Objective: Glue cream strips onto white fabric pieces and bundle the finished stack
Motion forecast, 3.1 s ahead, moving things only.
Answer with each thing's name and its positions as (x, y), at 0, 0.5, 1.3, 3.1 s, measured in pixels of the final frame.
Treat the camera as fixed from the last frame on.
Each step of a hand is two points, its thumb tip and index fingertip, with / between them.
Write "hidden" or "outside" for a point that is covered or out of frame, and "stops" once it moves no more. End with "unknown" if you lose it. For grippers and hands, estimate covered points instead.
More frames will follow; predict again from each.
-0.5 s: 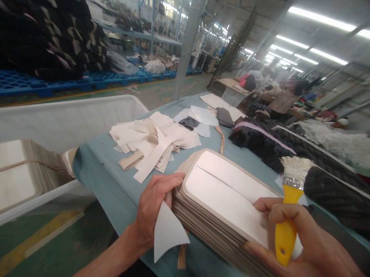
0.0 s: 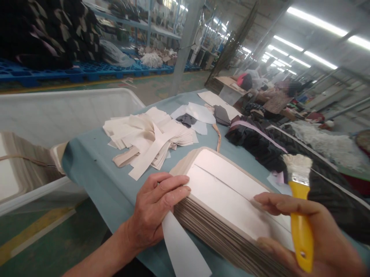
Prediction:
yellow-handled glue brush: (300, 206) (273, 187) (274, 190) hidden
left hand: (177, 206)/(192, 192) (184, 215)/(189, 190) (175, 200)/(189, 189) (175, 199)/(198, 190)
right hand: (261, 226)/(274, 209) (270, 173)/(248, 180) (257, 169)/(248, 181) unknown

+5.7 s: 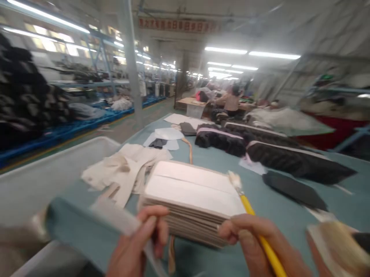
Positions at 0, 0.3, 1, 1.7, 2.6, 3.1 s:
yellow-handled glue brush: hidden (217, 230) (204, 245) (185, 188) (174, 166) (174, 166)
cream fabric strip: (130, 227) (159, 242) (175, 248) (166, 202) (164, 180) (163, 180)
left hand: (153, 214)/(163, 216) (183, 236)/(193, 246) (165, 267)/(171, 254) (152, 202)/(151, 219) (142, 183)/(146, 183) (145, 180)/(150, 178)

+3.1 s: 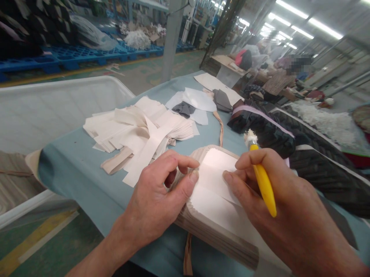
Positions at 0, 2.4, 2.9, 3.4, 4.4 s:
yellow-handled glue brush: (260, 171) outside outside outside (302, 176)
cream fabric strip: (228, 189) (256, 201) (254, 199) (240, 193) (256, 190)
right hand: (236, 172)/(239, 171) outside (367, 242)/(364, 242) (345, 238)/(348, 236) (283, 183)/(276, 171)

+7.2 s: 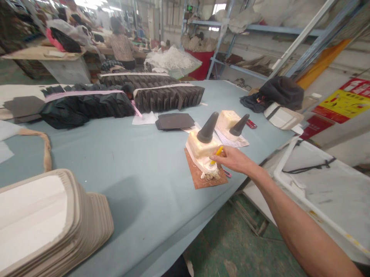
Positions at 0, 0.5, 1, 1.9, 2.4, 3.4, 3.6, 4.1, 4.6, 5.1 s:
yellow-handled glue brush: (216, 157) hidden hidden outside outside hidden hidden hidden hidden hidden
tan tying strap: (46, 148) (46, 148) (46, 148) outside (110, 214) (86, 236) (85, 249) (59, 206) (81, 207) (62, 205)
right hand: (209, 156)/(216, 158) (155, 244)/(161, 239) outside unknown

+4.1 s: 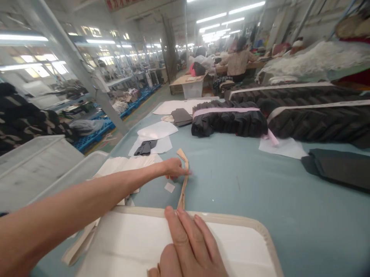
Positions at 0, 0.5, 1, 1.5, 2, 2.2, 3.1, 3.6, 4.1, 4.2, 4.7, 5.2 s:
tan tying strap: (183, 192) (183, 193) (180, 190) (176, 190) (181, 189) (183, 191) (184, 208) (176, 202) (180, 203) (181, 203) (178, 207) (184, 209)
left hand: (189, 173)/(180, 176) (196, 166)/(193, 172) (177, 167)/(180, 179) outside/(154, 258) outside outside outside outside outside outside outside outside

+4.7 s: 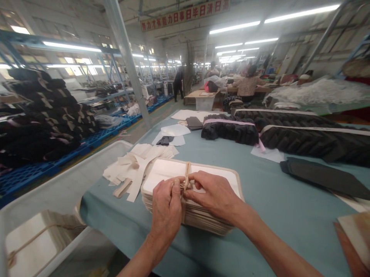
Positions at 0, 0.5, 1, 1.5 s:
left hand: (178, 181)/(187, 182) (178, 185)/(187, 188) (181, 197)/(184, 202) (179, 198)/(183, 205)
right hand: (188, 192)/(189, 186) (191, 183)/(200, 194) (191, 180)/(194, 188) (190, 180)/(195, 192)

